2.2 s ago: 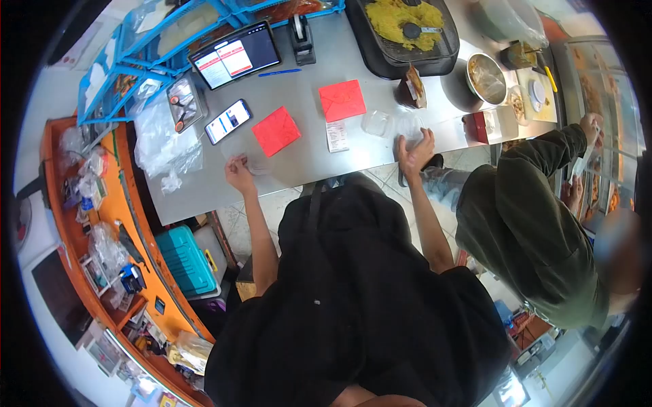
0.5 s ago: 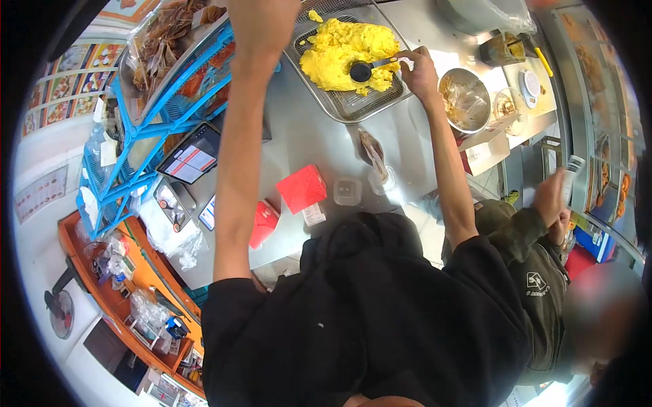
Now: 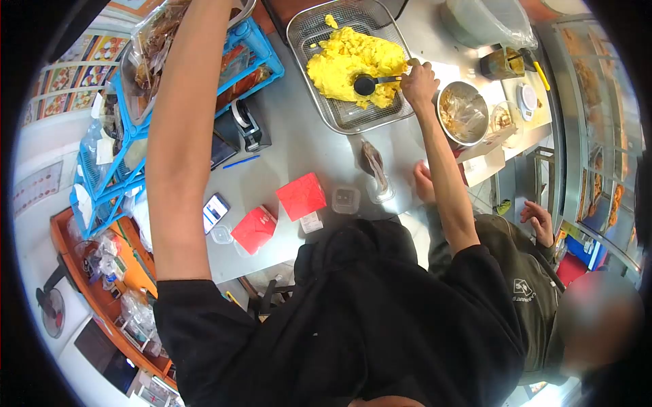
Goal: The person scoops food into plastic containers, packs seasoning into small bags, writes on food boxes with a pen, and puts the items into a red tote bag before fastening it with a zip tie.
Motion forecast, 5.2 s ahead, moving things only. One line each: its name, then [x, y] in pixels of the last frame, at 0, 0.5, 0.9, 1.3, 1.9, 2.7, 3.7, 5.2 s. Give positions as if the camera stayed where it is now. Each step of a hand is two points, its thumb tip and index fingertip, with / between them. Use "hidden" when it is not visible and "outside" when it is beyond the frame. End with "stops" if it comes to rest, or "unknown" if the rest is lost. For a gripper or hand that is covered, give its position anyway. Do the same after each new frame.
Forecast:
black mesh food cover: [322, 15] [337, 1] [337, 1] [337, 1] [337, 1] hidden hidden hidden
black scoop with metal handle: [366, 85] [361, 89] [343, 95] [330, 102] [327, 124] [332, 225] [337, 218] [251, 249]
clear plastic container lid: [381, 191] [381, 191] [381, 191] [381, 191] [381, 191] [381, 191] [381, 191] [348, 195]

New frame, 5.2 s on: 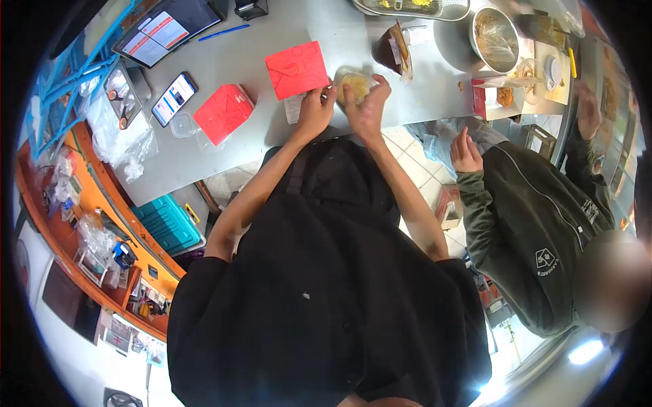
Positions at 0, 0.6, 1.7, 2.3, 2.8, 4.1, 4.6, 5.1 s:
small clear plastic container: [352, 89] [358, 86] [194, 176] [179, 164] stops
clear plastic container lid: [356, 82] [357, 81] [191, 176] [177, 162] stops
small clear plastic container: [209, 140] [209, 140] [209, 140] [224, 162] [378, 93] [371, 101] stops
clear plastic container lid: [184, 125] [184, 125] [184, 125] [184, 125] [181, 126] [231, 167] [228, 153] [225, 140]
left hand: [335, 90]/[331, 86] [339, 85]/[342, 88] [171, 178]/[197, 174] [157, 156]/[154, 158] [189, 127]/[162, 128] [229, 223]/[188, 214] [108, 99]/[100, 97] [102, 108]/[100, 108]
right hand: [347, 88]/[375, 75] [343, 82]/[356, 67] [182, 177]/[188, 167] [225, 169]/[225, 167] [370, 114]/[373, 100] [207, 226]/[207, 200] [143, 205]/[140, 177] [104, 89]/[103, 90]

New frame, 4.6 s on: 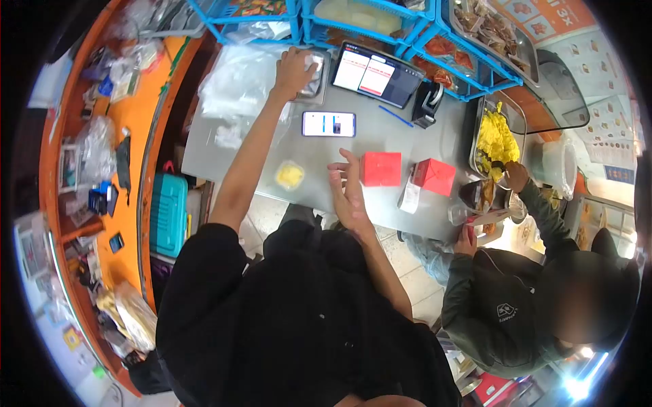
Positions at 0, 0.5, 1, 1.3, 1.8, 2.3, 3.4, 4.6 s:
small clear zip bag: hidden [311, 68] [307, 61] [311, 50] [309, 49] [306, 22] [388, 373] [514, 339]
left hand: [313, 67]/[309, 57] [309, 66]/[307, 64] [311, 62]/[303, 52] [320, 67]/[302, 39] [303, 48]/[303, 45] [296, 20]/[295, 8] [398, 370]/[396, 366] [514, 338]/[509, 337]
right hand: [332, 173]/[343, 152] [319, 57]/[315, 56] [306, 61]/[311, 59] [313, 48]/[318, 47] [323, 41]/[324, 41] [375, 46]/[377, 36] [400, 378]/[399, 376] [513, 343]/[510, 344]

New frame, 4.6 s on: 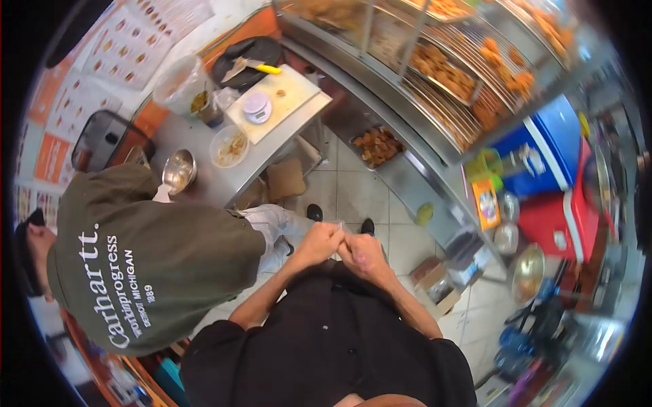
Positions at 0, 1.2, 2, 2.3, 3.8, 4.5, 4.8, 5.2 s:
small clear zip bag: [342, 232] [223, 42] [166, 86] [164, 86] [156, 81] [163, 75] [162, 69] [163, 64]
long black spoon: hidden [179, 47] [196, 89] [199, 96] [172, 64] [177, 66] [190, 93] [190, 93]
left hand: [342, 231]/[338, 239] [226, 45]/[218, 37] [179, 78]/[159, 89] [177, 77]/[157, 89] [160, 73]/[149, 78] [168, 67]/[156, 73] [168, 64]/[155, 70] [157, 64]/[161, 64]
right hand: [340, 245]/[346, 248] [226, 42]/[218, 36] [196, 102]/[197, 101] [195, 96]/[197, 98] [171, 47]/[173, 51] [174, 47]/[173, 48] [162, 62]/[159, 63] [163, 57]/[164, 58]

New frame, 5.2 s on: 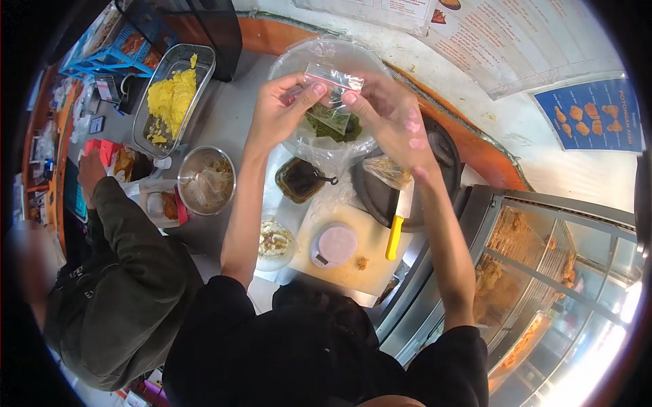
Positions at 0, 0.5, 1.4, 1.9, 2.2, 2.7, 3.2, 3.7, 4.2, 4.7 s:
small clear zip bag: [332, 98] [356, 152] [378, 190] hidden hidden hidden [378, 185] stops
small clear zip bag: hidden hidden [357, 200] [367, 215] [363, 218] [362, 230] [341, 242] [337, 243] [323, 246] [326, 232]
left hand: [323, 88]/[329, 89] [346, 132]/[354, 143] [350, 179]/[368, 157] [346, 227]/[365, 165] [382, 262]/[363, 185] [366, 244]/[360, 229] [334, 250]/[339, 252] [330, 240]/[327, 241] [320, 252]/[317, 262] [317, 238]/[307, 246]
right hand: [350, 95]/[348, 94] [386, 145]/[380, 143] [411, 205]/[416, 202] [373, 225]/[375, 219] [362, 230]/[363, 222] [360, 237]/[364, 232] [340, 251]/[344, 250] [337, 247]/[340, 239] [323, 264]/[329, 259] [327, 251]/[335, 251]

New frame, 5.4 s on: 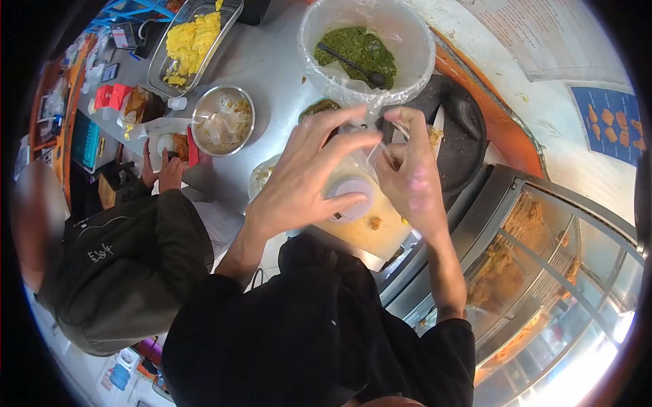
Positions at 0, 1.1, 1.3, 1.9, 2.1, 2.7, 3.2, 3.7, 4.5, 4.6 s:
small clear zip bag: [381, 144] [285, 129] [281, 124] [294, 123] [285, 96] [360, 19] [373, 25] [371, 20] [388, 83] [393, 104]
long black spoon: [358, 66] [350, 52] [347, 43] [340, 46] [336, 58] [414, 4] [427, 10] [414, 38] stops
left hand: [359, 187]/[373, 137] [302, 148]/[288, 103] [298, 143]/[286, 104] [309, 145]/[298, 101] [302, 116]/[289, 74] [372, 32]/[360, 5] [380, 42]/[368, 17] [382, 25]/outside [379, 59]/[382, 56] [376, 80]/[379, 80]
right hand: [380, 155]/[394, 122] [335, 35]/[335, 28] [363, 30]/[364, 27] [348, 57]/[348, 55] [351, 65]/[351, 70] [440, 32]/[436, 31] [446, 41]/[443, 41] [396, 20]/[393, 11] [416, 68]/[408, 73] [419, 91]/[408, 101]

